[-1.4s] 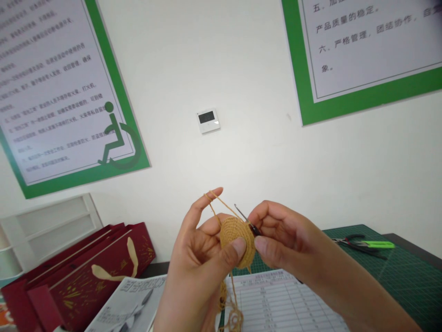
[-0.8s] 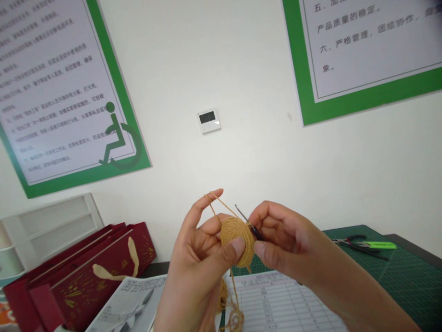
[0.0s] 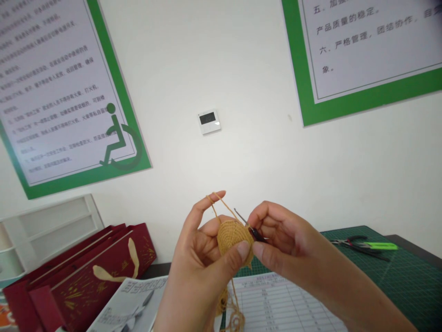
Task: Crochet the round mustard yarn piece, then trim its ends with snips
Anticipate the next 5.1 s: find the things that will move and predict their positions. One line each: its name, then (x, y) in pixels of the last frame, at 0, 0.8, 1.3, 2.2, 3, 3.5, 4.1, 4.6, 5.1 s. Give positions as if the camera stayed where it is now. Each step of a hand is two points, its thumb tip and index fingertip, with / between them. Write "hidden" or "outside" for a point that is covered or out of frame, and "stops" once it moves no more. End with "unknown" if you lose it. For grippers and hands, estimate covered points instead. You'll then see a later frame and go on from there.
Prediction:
right hand: (246, 247)/(252, 237) (247, 252)/(254, 233) (245, 249)/(252, 234) (249, 239)/(254, 235) (247, 234)/(254, 235) (245, 240)/(254, 234) stops

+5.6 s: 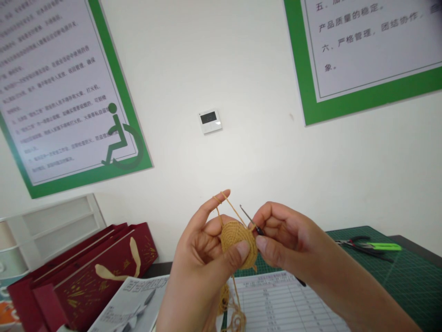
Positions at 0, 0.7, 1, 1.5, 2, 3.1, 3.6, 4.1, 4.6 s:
round mustard crochet piece: (239, 244) (239, 242) (240, 242) (240, 241) (242, 243) (236, 242) (228, 239) (218, 238) (226, 241)
dark-handled crochet hook: (259, 231) (260, 231) (260, 230) (261, 229) (262, 228) (258, 238) (279, 248) (268, 235) (286, 244)
left hand: (252, 240)/(227, 193) (256, 239)/(228, 193) (257, 239)/(229, 192) (257, 240)/(229, 193) (250, 232)/(232, 194) (244, 231)/(200, 186) (237, 230)/(187, 183) (227, 229)/(177, 184) (233, 230)/(179, 186)
right hand: (250, 239)/(257, 236) (249, 238)/(256, 233) (250, 236)/(256, 233) (249, 234)/(255, 231) (251, 232)/(256, 230) (254, 244)/(257, 245) (275, 232)/(262, 251) (263, 238)/(250, 237) (252, 234)/(258, 235)

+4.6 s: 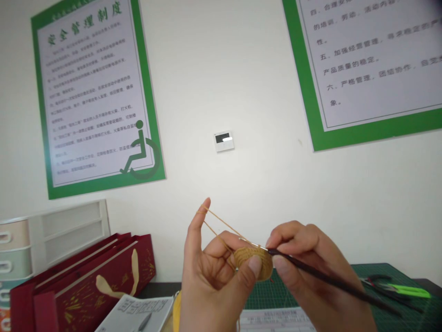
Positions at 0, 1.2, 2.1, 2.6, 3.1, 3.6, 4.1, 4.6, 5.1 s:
round mustard crochet piece: (252, 261) (267, 269) (262, 266) (255, 261) (261, 265) (267, 274) (264, 270) (270, 290) (264, 271)
dark-handled crochet hook: (311, 270) (327, 260) (353, 248) (335, 304) (326, 293) (354, 246) (335, 294) (349, 255) (323, 244)
left hand: (260, 251)/(207, 203) (272, 263)/(216, 206) (269, 257)/(215, 203) (265, 254)/(210, 203) (269, 257)/(212, 205) (273, 261)/(211, 203) (272, 261)/(215, 204) (273, 279)/(239, 208) (271, 264)/(229, 208)
right hand: (276, 257)/(283, 258) (300, 261)/(300, 257) (330, 252)/(320, 247) (301, 295)/(304, 284) (285, 272)/(289, 279) (329, 249)/(315, 249) (283, 271)/(287, 272) (336, 255)/(326, 255) (302, 246)/(301, 248)

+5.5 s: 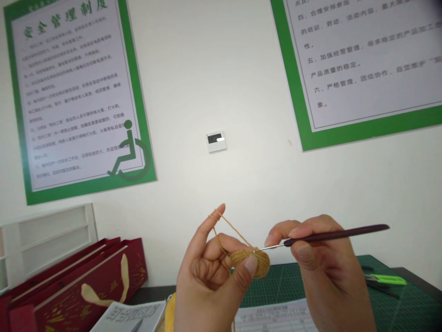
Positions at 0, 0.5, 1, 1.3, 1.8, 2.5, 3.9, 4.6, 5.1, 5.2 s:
round mustard crochet piece: (251, 263) (246, 258) (250, 262) (248, 257) (253, 267) (264, 289) (248, 259) (252, 259) (256, 262) (254, 263)
dark-handled crochet hook: (319, 237) (333, 284) (302, 291) (285, 289) (284, 235) (333, 256) (344, 273) (274, 276) (285, 234) (289, 241)
left hand: (258, 251)/(222, 207) (257, 249)/(218, 206) (259, 257)/(215, 207) (259, 249)/(207, 205) (261, 257)/(223, 207) (261, 274)/(242, 212) (262, 251)/(233, 213) (263, 254)/(227, 210) (263, 255)/(233, 211) (262, 253)/(231, 211)
right hand: (295, 240)/(294, 239) (285, 267)/(286, 266) (268, 273)/(272, 292) (268, 270)/(267, 280) (279, 229)/(280, 251) (319, 257)/(311, 255) (294, 258)/(293, 255) (269, 268)/(273, 279) (278, 226)/(281, 249) (276, 234)/(281, 247)

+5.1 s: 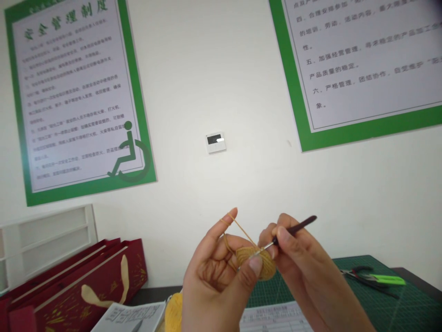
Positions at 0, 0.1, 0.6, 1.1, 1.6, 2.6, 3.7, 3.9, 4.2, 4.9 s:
round mustard crochet piece: (256, 262) (254, 262) (268, 281) (253, 263) (250, 261) (250, 263) (252, 258) (252, 259) (251, 257) (262, 277)
dark-handled crochet hook: (285, 234) (289, 241) (332, 261) (302, 244) (322, 241) (305, 288) (286, 232) (286, 232) (305, 255) (285, 273)
left hand: (263, 254)/(234, 212) (263, 252)/(232, 211) (263, 268)/(247, 217) (263, 257)/(241, 219) (262, 252)/(238, 220) (261, 258)/(238, 219) (260, 251)/(240, 222) (260, 251)/(240, 222) (261, 250)/(239, 219) (273, 265)/(252, 221)
right hand: (278, 226)/(281, 249) (276, 234)/(281, 246) (315, 258)/(312, 256) (278, 246)/(282, 246) (299, 242)/(297, 242) (272, 266)/(279, 277) (282, 226)/(277, 246) (282, 226)/(276, 246) (280, 246)/(290, 252) (288, 270)/(287, 287)

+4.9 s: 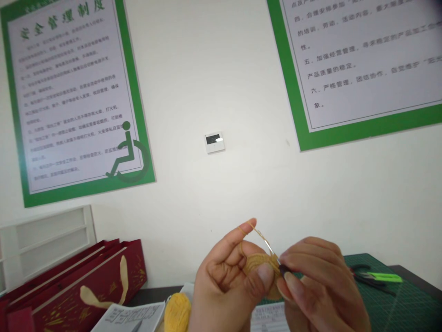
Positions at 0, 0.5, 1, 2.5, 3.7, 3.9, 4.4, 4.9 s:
round mustard crochet piece: (264, 275) (267, 286) (256, 266) (254, 264) (255, 262) (249, 258) (271, 295) (260, 273)
dark-handled crochet hook: (286, 271) (319, 243) (306, 240) (320, 294) (286, 237) (300, 282) (313, 250) (293, 241)
left hand: (274, 263)/(253, 220) (265, 273)/(252, 223) (266, 259)/(251, 228) (269, 259)/(250, 233) (267, 255)/(249, 228) (266, 253)/(246, 225) (270, 282)/(260, 235) (270, 264)/(254, 249)
right hand: (289, 268)/(288, 284) (314, 244)/(305, 245) (288, 242)/(284, 242) (284, 277)/(281, 273) (276, 228)/(280, 247) (268, 264)/(274, 277) (308, 254)/(300, 253) (287, 240)/(280, 248)

